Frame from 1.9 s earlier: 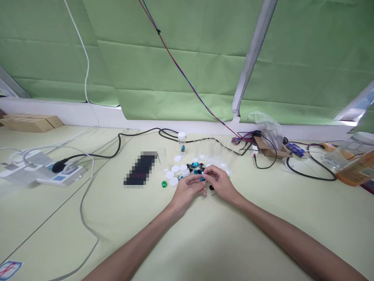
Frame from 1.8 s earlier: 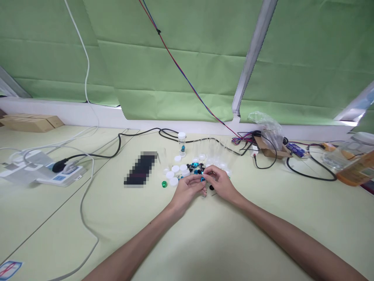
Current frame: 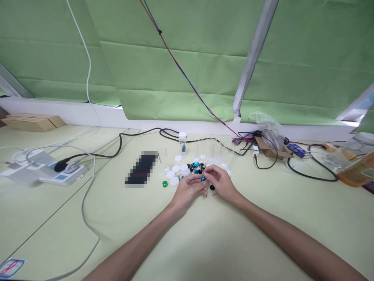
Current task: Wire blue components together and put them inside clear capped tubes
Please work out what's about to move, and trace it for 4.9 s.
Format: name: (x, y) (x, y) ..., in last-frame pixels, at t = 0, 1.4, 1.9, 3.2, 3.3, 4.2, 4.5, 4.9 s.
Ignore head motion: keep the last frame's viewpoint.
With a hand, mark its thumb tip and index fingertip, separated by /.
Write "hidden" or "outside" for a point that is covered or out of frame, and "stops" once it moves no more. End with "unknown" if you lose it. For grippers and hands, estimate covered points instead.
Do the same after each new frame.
small blue metallic component: (203, 179) (197, 177) stops
small metal hex key: hidden hidden hidden (205, 197) (204, 197) (200, 189) stops
left hand: (208, 182)/(206, 177) (197, 170)/(200, 172) stops
right hand: (205, 173)/(204, 174) (207, 196)/(208, 201) (206, 195)/(206, 199) (206, 190)/(205, 194) (205, 191)/(205, 195) (211, 196)/(204, 199) (206, 196)/(205, 201) (202, 189)/(204, 192)

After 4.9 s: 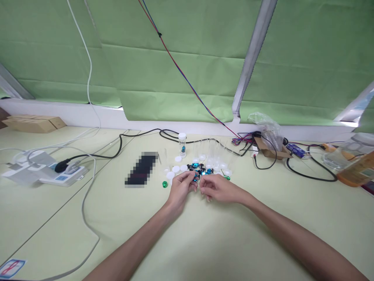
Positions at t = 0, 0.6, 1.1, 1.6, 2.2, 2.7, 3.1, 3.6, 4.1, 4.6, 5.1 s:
small metal hex key: (200, 188) (205, 170) (205, 172) (203, 173) (204, 173) (204, 173) (203, 174) (202, 174) (199, 178) (201, 175) (205, 170)
left hand: (198, 172)/(199, 175) (198, 172)/(200, 175) (201, 175)/(203, 177) (201, 174)/(203, 178) (202, 176)/(204, 180) (203, 175)/(205, 182) (203, 175)/(205, 183) (203, 174)/(205, 183) (203, 176)/(205, 186) (202, 175)/(205, 181) (204, 176)/(202, 175)
right hand: (201, 189)/(203, 193) (208, 169)/(208, 171) (208, 170)/(208, 171) (208, 171)/(207, 172) (207, 171)/(207, 173) (207, 172)/(205, 173) (206, 172)/(205, 173) (205, 174)/(204, 175) (201, 178)/(201, 180) (205, 173)/(203, 173) (209, 168)/(207, 168)

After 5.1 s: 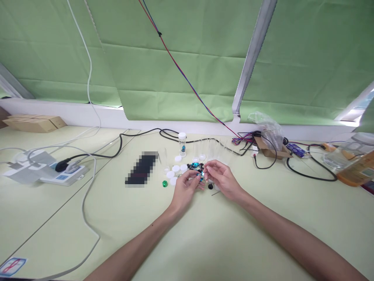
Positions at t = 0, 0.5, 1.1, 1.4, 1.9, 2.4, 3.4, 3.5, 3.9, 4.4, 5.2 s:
right hand: (208, 168)/(207, 167) (210, 166)/(209, 167) (210, 167)/(207, 165) (210, 167)/(208, 167) (209, 167)/(210, 169) (208, 166)/(210, 174) (208, 169)/(204, 171) (207, 169)/(204, 173) (209, 168)/(206, 171) (207, 169)/(207, 173) (210, 165)/(210, 176)

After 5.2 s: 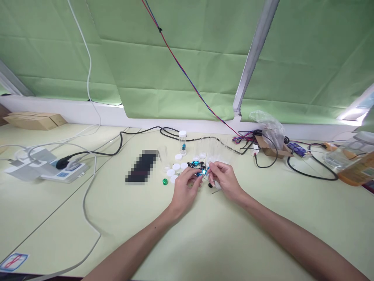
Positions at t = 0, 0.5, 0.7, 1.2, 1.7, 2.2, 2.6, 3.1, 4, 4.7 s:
right hand: (210, 163)/(211, 174) (211, 162)/(207, 172) (211, 162)/(205, 171) (211, 163)/(204, 171) (209, 165)/(203, 172) (207, 168)/(202, 171) (205, 172)/(202, 173) (205, 175)/(203, 174) (203, 177)/(203, 176) (215, 158)/(212, 165)

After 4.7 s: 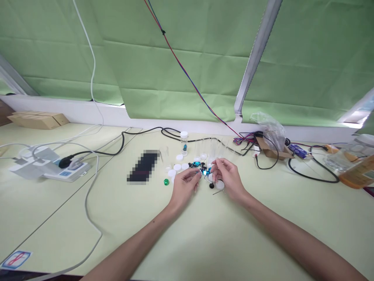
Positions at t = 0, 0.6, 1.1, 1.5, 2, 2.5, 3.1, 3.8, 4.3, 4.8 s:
right hand: (216, 159)/(213, 165) (208, 179)/(204, 170) (210, 182)/(206, 178) (210, 182)/(206, 179) (208, 185)/(208, 181) (209, 184)/(207, 181) (210, 182)/(208, 184) (209, 182)/(207, 184) stops

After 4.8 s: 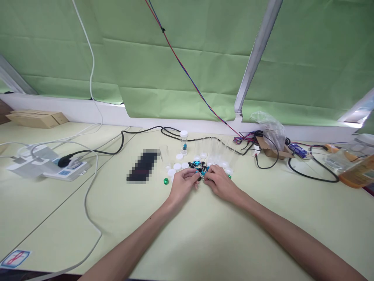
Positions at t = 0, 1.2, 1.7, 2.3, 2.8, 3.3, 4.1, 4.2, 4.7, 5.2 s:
small metal hex key: (206, 180) (206, 178) (210, 174) (212, 175) (212, 173) (213, 169) (214, 165) (214, 165) (213, 165) (212, 166)
right hand: (206, 179)/(206, 183) (207, 173)/(207, 177) (209, 170)/(209, 174) (210, 168)/(210, 170) (212, 165)/(211, 164) (212, 164)/(213, 163) (210, 168)/(212, 165) (210, 169)/(211, 166) (210, 170)/(210, 167) (210, 171)/(208, 168)

